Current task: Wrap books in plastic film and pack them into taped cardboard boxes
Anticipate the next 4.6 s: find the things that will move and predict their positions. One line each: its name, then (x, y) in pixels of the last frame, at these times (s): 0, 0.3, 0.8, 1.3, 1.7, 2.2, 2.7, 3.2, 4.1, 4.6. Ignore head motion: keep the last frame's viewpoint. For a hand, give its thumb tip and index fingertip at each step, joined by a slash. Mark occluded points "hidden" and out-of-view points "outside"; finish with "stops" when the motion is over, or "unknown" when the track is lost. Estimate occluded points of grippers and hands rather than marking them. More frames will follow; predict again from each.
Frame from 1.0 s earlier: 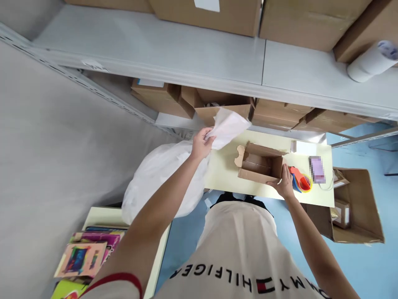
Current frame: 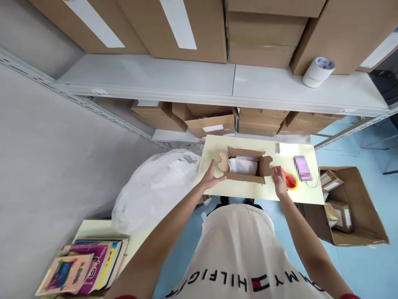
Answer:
small cardboard box: (245, 165) (244, 166) (245, 165) (245, 166) (245, 166) (246, 170) (243, 173) (243, 173) (243, 173) (249, 174)
orange and blue tape dispenser: (290, 179) (290, 179) (290, 179) (290, 179) (285, 177) (284, 167) (255, 166) (254, 168) (264, 172) (268, 173)
left hand: (227, 177)/(216, 156) (230, 185)/(234, 165) (227, 167)/(227, 158) (229, 168)/(230, 155) (239, 177)/(242, 162) (240, 182)/(242, 167) (240, 176)/(240, 165) (237, 163)/(238, 166) (225, 171)/(220, 162) (244, 185)/(248, 161)
right hand: (273, 175)/(280, 163) (264, 183)/(260, 166) (260, 170)/(263, 160) (260, 171)/(258, 164) (277, 178)/(281, 177) (288, 167)/(286, 165) (256, 158)/(261, 166) (256, 160)/(258, 166) (265, 165)/(267, 169) (268, 167)/(268, 171)

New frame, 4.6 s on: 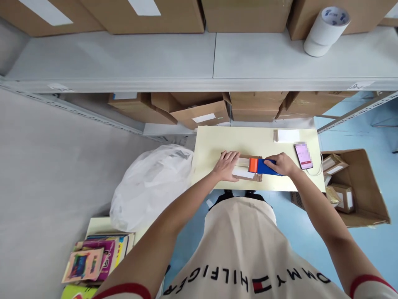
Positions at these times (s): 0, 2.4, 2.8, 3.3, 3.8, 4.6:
small cardboard box: (243, 168) (233, 164) (229, 162) (226, 161) (222, 163) (222, 163)
orange and blue tape dispenser: (263, 167) (282, 171) (282, 171) (282, 171) (278, 170) (261, 187)
left hand: (239, 179)/(241, 153) (215, 169)/(217, 159) (213, 157)/(214, 159) (220, 156)/(214, 142) (266, 157)/(267, 149) (252, 163)/(249, 161)
right hand: (262, 160)/(263, 163) (245, 175)/(253, 160) (241, 158)/(244, 158) (257, 167)/(263, 162) (279, 176)/(279, 176) (268, 184)/(258, 194)

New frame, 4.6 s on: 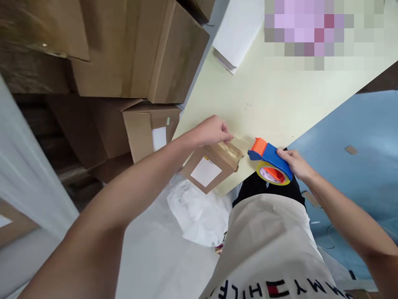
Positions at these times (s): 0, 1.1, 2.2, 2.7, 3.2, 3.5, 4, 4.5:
small cardboard box: (211, 164) (208, 168) (220, 172) (223, 169) (213, 151) (211, 156) (211, 156) (197, 147)
orange and blue tape dispenser: (271, 162) (253, 172) (241, 153) (274, 176) (247, 132) (250, 133) (258, 162) (224, 123)
left hand: (233, 140)/(227, 142) (224, 148)/(227, 128) (227, 158)/(219, 140) (225, 154)/(215, 137) (214, 146)/(192, 129) (224, 148)/(207, 126) (217, 146)/(191, 127) (210, 141)/(181, 118)
right hand: (276, 150)/(275, 165) (256, 162)/(254, 177) (236, 141)/(236, 138) (282, 182)/(267, 158) (255, 140)/(238, 119) (258, 143)/(243, 118) (263, 171)/(258, 141) (231, 134)/(218, 107)

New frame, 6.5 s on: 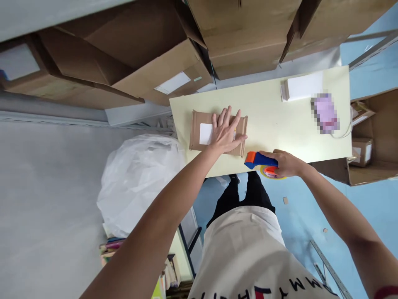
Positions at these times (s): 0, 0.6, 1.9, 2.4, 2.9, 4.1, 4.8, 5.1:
small cardboard box: (218, 133) (215, 136) (215, 136) (215, 136) (222, 135) (239, 142) stops
orange and blue tape dispenser: (264, 164) (266, 153) hidden hidden hidden hidden hidden hidden
white adhesive label: hidden hidden hidden hidden hidden hidden (294, 87) (285, 89)
left hand: (247, 135)/(239, 111) (263, 173)/(254, 161) unknown
right hand: (271, 170)/(258, 152) (280, 171)/(280, 134) outside (287, 76)/(305, 37) (237, 157)/(239, 140) (288, 113)/(292, 108) (281, 102)/(283, 92) (289, 99)/(295, 82)

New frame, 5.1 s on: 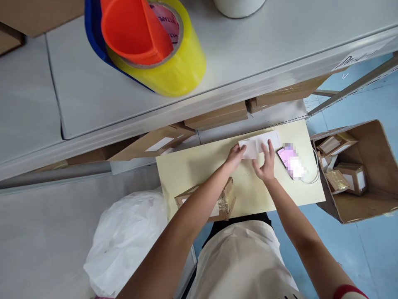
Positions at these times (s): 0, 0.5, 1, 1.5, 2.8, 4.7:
white adhesive label: (250, 148) (254, 161) (244, 156) (235, 152) (160, 297) (159, 249)
left hand: (248, 144)/(248, 146) (249, 145)/(252, 145) (249, 150)/(245, 156) (242, 144)/(236, 148) outside/(164, 296) (80, 238)/(71, 220)
right hand: (253, 159)/(257, 143) (253, 142)/(250, 144) (251, 145)/(251, 147) (262, 141)/(255, 133) outside/(168, 293) (157, 265)/(178, 248)

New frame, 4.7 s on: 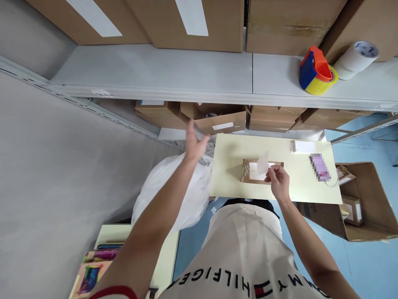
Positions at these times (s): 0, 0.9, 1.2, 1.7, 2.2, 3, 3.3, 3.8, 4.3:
small cardboard box: (260, 172) (260, 172) (260, 172) (260, 172) (262, 172) (263, 172) (263, 172) (262, 171) (288, 183)
white adhesive label: (262, 164) (266, 177) (265, 184) (264, 172) (262, 172) (262, 171) (263, 171) (262, 170) (287, 182)
left hand: (225, 141)/(218, 132) (257, 177)/(253, 180) (253, 180)/(250, 184) (252, 171)/(244, 161) (250, 170)/(241, 158) (254, 196)/(262, 178) (253, 189)/(257, 173) (252, 173)/(242, 161) (276, 175)/(270, 172)
right hand: (269, 167)/(269, 171) (280, 182)/(277, 181) (276, 186)/(274, 186) (274, 173)/(272, 174) (270, 178)/(269, 173) (264, 191)/(264, 176) (270, 187)/(272, 172) (274, 173)/(283, 164) (305, 183)/(307, 179)

